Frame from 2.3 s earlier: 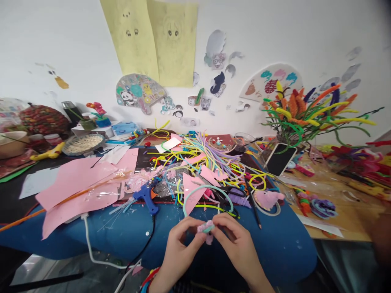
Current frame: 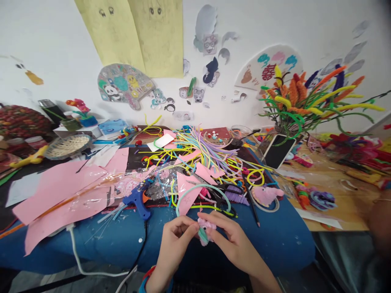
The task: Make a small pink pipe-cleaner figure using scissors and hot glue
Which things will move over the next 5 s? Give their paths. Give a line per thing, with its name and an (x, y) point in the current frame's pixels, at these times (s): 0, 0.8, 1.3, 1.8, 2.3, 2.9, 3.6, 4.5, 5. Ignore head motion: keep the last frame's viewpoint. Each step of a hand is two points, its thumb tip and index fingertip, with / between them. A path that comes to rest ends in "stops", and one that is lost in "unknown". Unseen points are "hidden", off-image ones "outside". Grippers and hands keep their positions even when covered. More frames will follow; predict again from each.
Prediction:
pink pipe-cleaner star figure: (205, 230) (196, 215) (192, 220) (192, 218) (191, 223) (191, 223) (191, 223) (191, 219) (190, 217)
purple pipe cleaner: hidden hidden hidden hidden (216, 155) (215, 155) (207, 156) (218, 171) (218, 171)
mint green pipe cleaner: (203, 186) (203, 186) (203, 186) (203, 186) (205, 179) (207, 157) (205, 181) (201, 187) (201, 187)
left hand: (199, 223)/(198, 231) (196, 212)/(193, 208) (189, 212)/(190, 209) (194, 220)/(196, 223) (203, 191)/(206, 193) (206, 171)/(210, 175) (197, 180)/(197, 187) (187, 228)/(191, 226) (186, 228)/(191, 223)
right hand: (208, 228)/(196, 217) (239, 201)/(238, 195) (239, 192)/(238, 188) (219, 167)/(220, 171) (213, 166)/(215, 164) (208, 164)/(207, 166) (205, 169)/(206, 164) (200, 228)/(190, 226) (198, 234)/(190, 224)

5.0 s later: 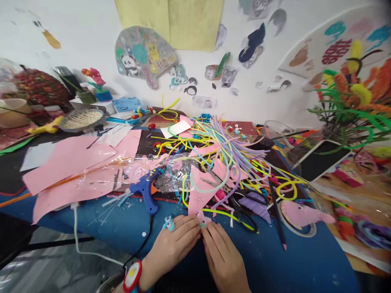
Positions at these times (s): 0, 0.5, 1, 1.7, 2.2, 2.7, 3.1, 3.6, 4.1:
left hand: (197, 235)/(203, 230) (195, 233)/(200, 226) (193, 233)/(194, 236) (194, 232)/(191, 236) (196, 237)/(198, 229) (178, 226)/(180, 232) (192, 232)/(195, 233) (192, 233)/(196, 233) (188, 233)/(193, 234)
right hand: (210, 245)/(202, 231) (208, 241)/(205, 232) (206, 239)/(200, 232) (209, 236)/(209, 244) (209, 242)/(211, 249) (209, 238)/(211, 248) (208, 242)/(212, 246) (207, 237)/(210, 240) (217, 247)/(219, 246)

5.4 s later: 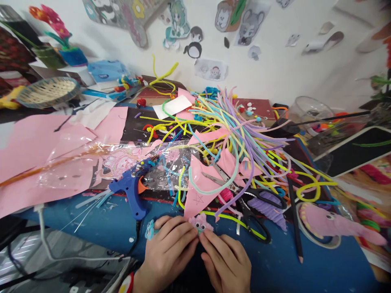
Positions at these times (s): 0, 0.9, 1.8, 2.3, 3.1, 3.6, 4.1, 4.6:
pink pipe-cleaner star figure: (200, 226) (201, 230) (201, 231) (201, 231) (200, 230) (201, 232) (197, 229) (194, 239)
purple pipe cleaner: (252, 167) (252, 167) (252, 167) (252, 167) (252, 167) (252, 167) (252, 167) (255, 180)
left hand: (194, 236)/(198, 235) (191, 233)/(195, 234) (190, 233)/(195, 234) (190, 233)/(196, 234) (190, 233)/(195, 235) (192, 237)/(195, 237) (190, 235)/(194, 240) (172, 240)/(179, 254)
right hand: (208, 255)/(202, 238) (216, 232)/(215, 221) (214, 228)/(212, 220) (214, 228)/(211, 220) (219, 229)/(210, 223) (220, 234)/(216, 229) (231, 228)/(227, 219) (238, 241)/(224, 233)

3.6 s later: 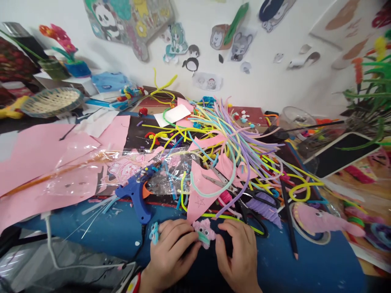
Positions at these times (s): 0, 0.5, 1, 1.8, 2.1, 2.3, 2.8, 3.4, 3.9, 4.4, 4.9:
pink pipe-cleaner star figure: (204, 233) (201, 230) (198, 240) (198, 240) (198, 240) (198, 240) (198, 240) hidden hidden hidden hidden
purple pipe cleaner: (248, 170) (248, 170) (252, 183) (174, 175) (137, 181) (91, 271) (113, 269) (155, 289) (155, 292) (153, 287) (156, 292)
mint green pipe cleaner: (221, 191) (221, 191) (221, 191) (221, 191) (221, 191) (229, 193) (364, 177) (283, 202) (313, 147) (251, 135) (228, 148)
black-handled scissors: (239, 198) (239, 198) (239, 198) (243, 200) (248, 208) (263, 215) (347, 209) (265, 236) (260, 182) (288, 151) (345, 141)
left hand: (196, 238)/(199, 238) (194, 236)/(199, 240) (179, 240)/(185, 254) (210, 259)/(209, 267) (194, 244)/(191, 237) (189, 241)/(186, 235) (192, 245)/(192, 251) (221, 276)/(221, 277) (217, 277)/(225, 277) (217, 271)/(225, 269) (220, 275)/(228, 275)
right hand: (222, 234)/(218, 230) (232, 227)/(228, 219) (238, 239)/(226, 231) (258, 214)/(264, 202) (263, 226)/(266, 218) (284, 235)/(280, 226) (363, 254)/(306, 220) (238, 283)/(235, 256) (276, 190)/(287, 186) (309, 160)/(331, 144) (303, 176)/(300, 181)

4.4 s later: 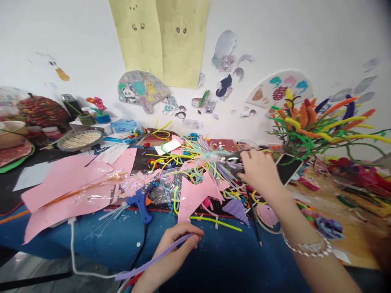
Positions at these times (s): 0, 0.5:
mint green pipe cleaner: (214, 157) (199, 164)
black-handled scissors: (235, 165) (247, 157)
right hand: (244, 169)/(250, 159) (232, 173)/(237, 178)

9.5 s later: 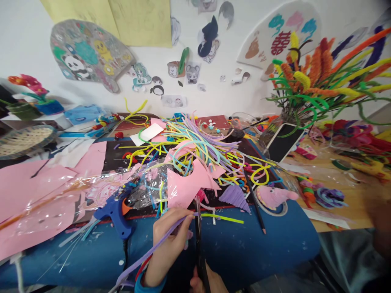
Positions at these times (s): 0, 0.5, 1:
purple pipe cleaner: (149, 254) (142, 246) (192, 175)
left hand: (189, 217)/(194, 218) (182, 213)/(186, 219) (168, 198)/(164, 212)

